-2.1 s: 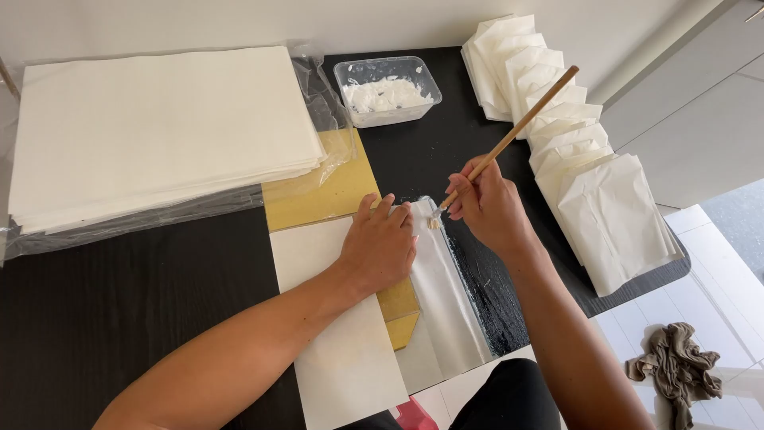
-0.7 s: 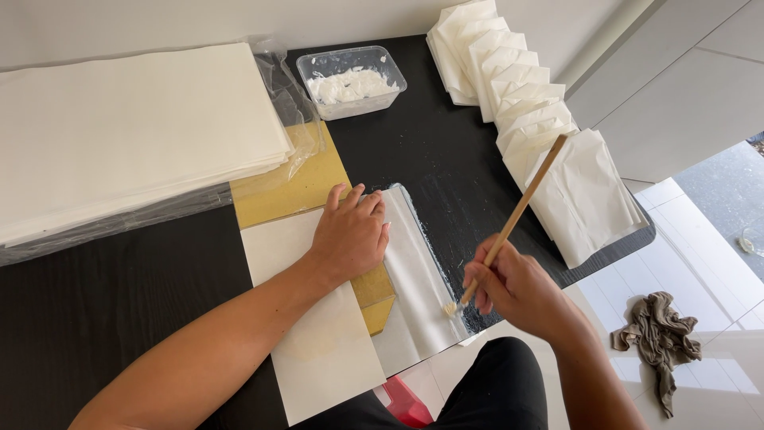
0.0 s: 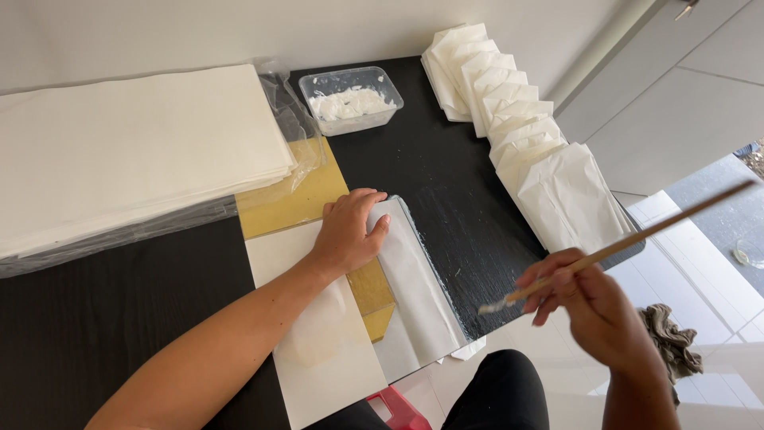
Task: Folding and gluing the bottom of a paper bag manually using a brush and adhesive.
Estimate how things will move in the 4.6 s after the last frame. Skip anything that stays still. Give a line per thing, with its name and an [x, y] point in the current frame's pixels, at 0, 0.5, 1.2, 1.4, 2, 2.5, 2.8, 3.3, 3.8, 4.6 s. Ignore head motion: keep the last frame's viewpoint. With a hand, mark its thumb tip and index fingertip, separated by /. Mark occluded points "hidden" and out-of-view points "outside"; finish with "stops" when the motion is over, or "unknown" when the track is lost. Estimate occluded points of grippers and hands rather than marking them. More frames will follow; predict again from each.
wooden-handled glue brush: [612, 248] [537, 76] [428, 104] stops
white paper bag in the making: [352, 311] [351, 307] [359, 293] [354, 295] [361, 307] [358, 308] [356, 307] [356, 306] [356, 306] [342, 312]
left hand: [385, 219]/[385, 197] [380, 209]/[379, 187] [361, 214]/[365, 173] [362, 215]/[364, 174] [355, 229]/[336, 210] [343, 320]/[306, 248] [357, 331]/[325, 252] [357, 330]/[324, 252] [359, 330]/[325, 251] [357, 340]/[341, 274]
right hand: [560, 270]/[538, 281] [469, 95]/[485, 77] [410, 100]/[415, 102] [414, 119]/[419, 128] [452, 247]/[416, 251] [482, 255]/[415, 250] [477, 252]/[408, 244] [477, 251]/[411, 242] [478, 251]/[410, 241] [390, 221]/[356, 258]

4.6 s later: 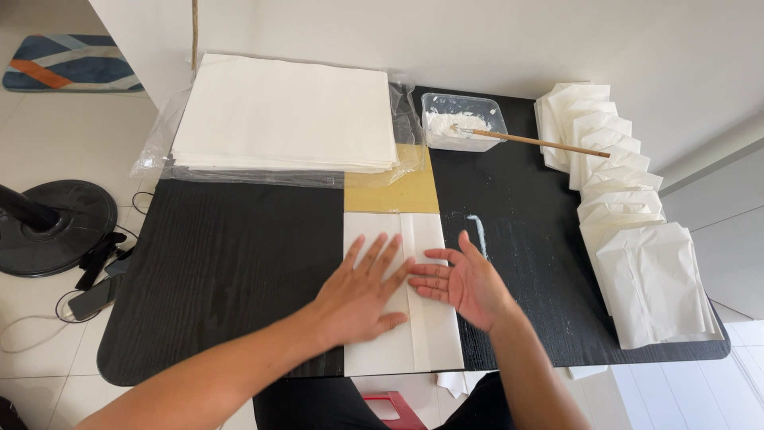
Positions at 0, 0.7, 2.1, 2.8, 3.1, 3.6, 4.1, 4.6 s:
left hand: [405, 321]/[409, 262] [411, 409]/[419, 346] [411, 398]/[415, 341] [407, 390]/[406, 334] [417, 382]/[392, 311] [390, 384]/[371, 313] [345, 332]/[352, 299] [363, 409]/[355, 293]
right hand: [466, 230]/[424, 253] [502, 305]/[486, 267] [417, 310]/[406, 272] [405, 296]/[407, 247] [404, 353]/[410, 292] outside/[418, 390] [452, 330]/[444, 305] [440, 389]/[444, 304]

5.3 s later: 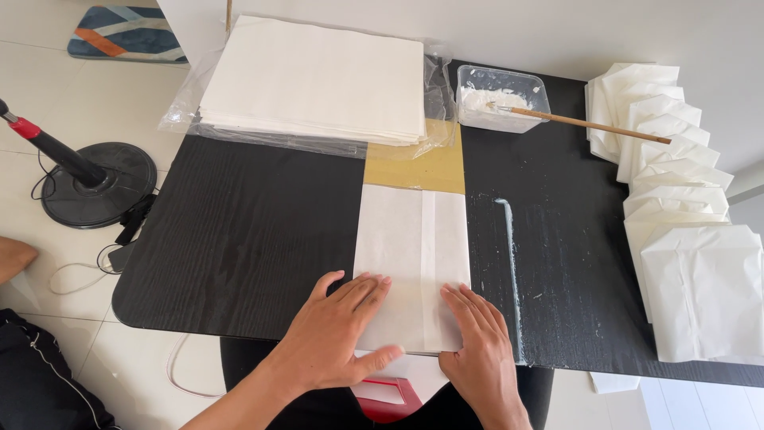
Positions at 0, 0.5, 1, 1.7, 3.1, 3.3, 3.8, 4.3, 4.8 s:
white paper bag in the making: [413, 270] [412, 288] [411, 286] [408, 281] stops
left hand: [401, 350]/[387, 282] [379, 323]/[397, 306] [370, 335]/[396, 299] [386, 282]/[383, 245] [409, 295]/[421, 273] [406, 297]/[421, 275] [393, 301]/[403, 279] [394, 308]/[402, 256] [394, 306]/[405, 252]
right hand: [466, 349]/[446, 292] [451, 338]/[438, 297] [471, 366]/[444, 306] [445, 307]/[448, 279] [436, 324]/[442, 286] [438, 324]/[445, 284] [429, 322]/[429, 283] [423, 317]/[425, 274] [423, 311]/[420, 265]

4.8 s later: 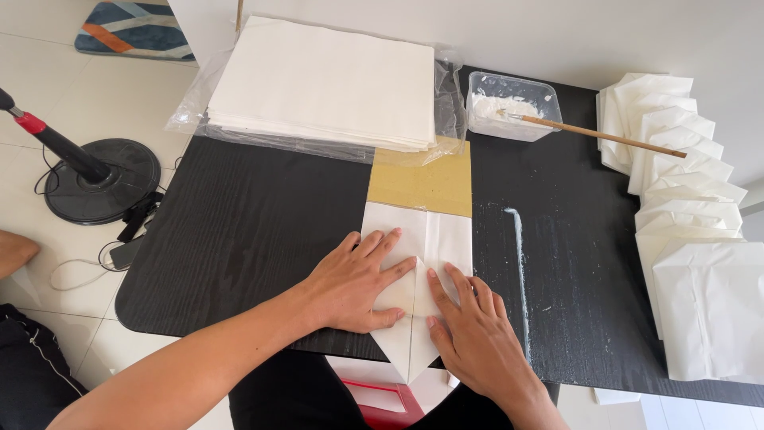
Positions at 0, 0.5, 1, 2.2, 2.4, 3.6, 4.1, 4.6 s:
white paper bag in the making: [415, 287] [415, 284] [416, 280] [416, 274] [415, 285] [417, 278] [418, 274] [417, 271]
left hand: [403, 314]/[415, 259] [404, 316]/[414, 254] [406, 323]/[413, 251] [401, 370]/[407, 304] [396, 363]/[403, 346] [377, 343]/[403, 323] [395, 329]/[408, 307] [416, 307]/[403, 265]
right hand: [432, 320]/[430, 273] [426, 303]/[423, 258] [424, 294]/[421, 249] [414, 371]/[420, 314] [429, 369]/[418, 350] [436, 357]/[430, 347] [435, 341]/[440, 339] [427, 312]/[444, 307]

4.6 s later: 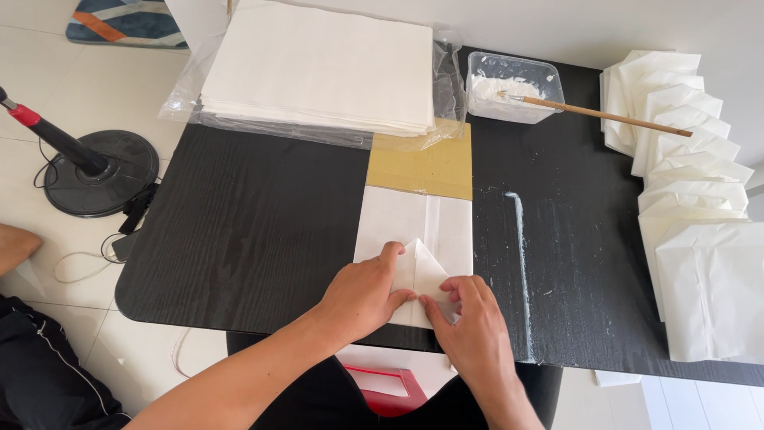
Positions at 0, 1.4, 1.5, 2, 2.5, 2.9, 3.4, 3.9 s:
left hand: [414, 295]/[401, 253] [408, 289]/[405, 294] [404, 288]/[407, 292] [411, 319]/[411, 294] [402, 299]/[409, 256] [410, 285]/[410, 243] [407, 301]/[409, 278] [398, 309]/[412, 288]
right hand: [425, 300]/[442, 294] [428, 299]/[422, 291] [429, 299]/[424, 294] [428, 305]/[420, 301] [428, 299]/[433, 265] [418, 288]/[430, 268] [424, 292]/[416, 278] [428, 310]/[417, 296]

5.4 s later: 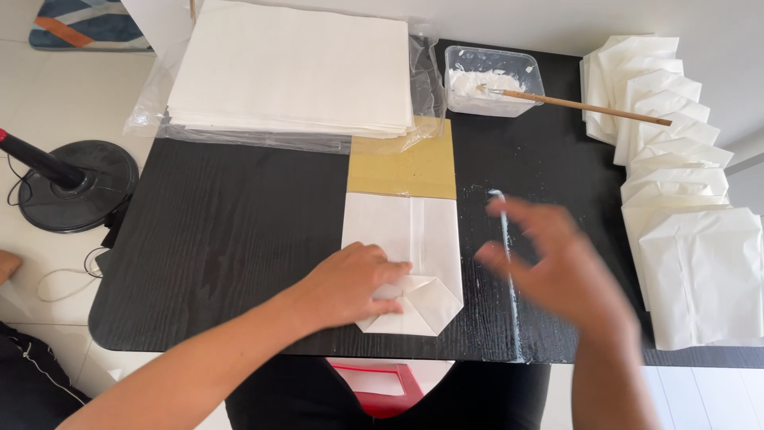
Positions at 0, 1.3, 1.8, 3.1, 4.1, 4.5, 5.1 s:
wooden-handled glue brush: [574, 105] [573, 98] [576, 77] [610, 57] [543, 121] [531, 143] [483, 157]
white paper bag in the making: [402, 264] [404, 258] [403, 257] [405, 262] [406, 251] [410, 237] [409, 236]
left hand: [401, 311]/[411, 271] [408, 272]/[424, 260] [410, 274]/[422, 263] [404, 280]/[375, 271] [395, 248]/[391, 252] [396, 251]/[389, 244] [398, 240]/[385, 248]
right hand: [487, 252]/[491, 208] [624, 97]/[651, 100] [552, 66]/[548, 72] [596, 41]/[581, 53] [478, 181]/[477, 184] [454, 216]/[450, 218] [435, 215]/[432, 216]

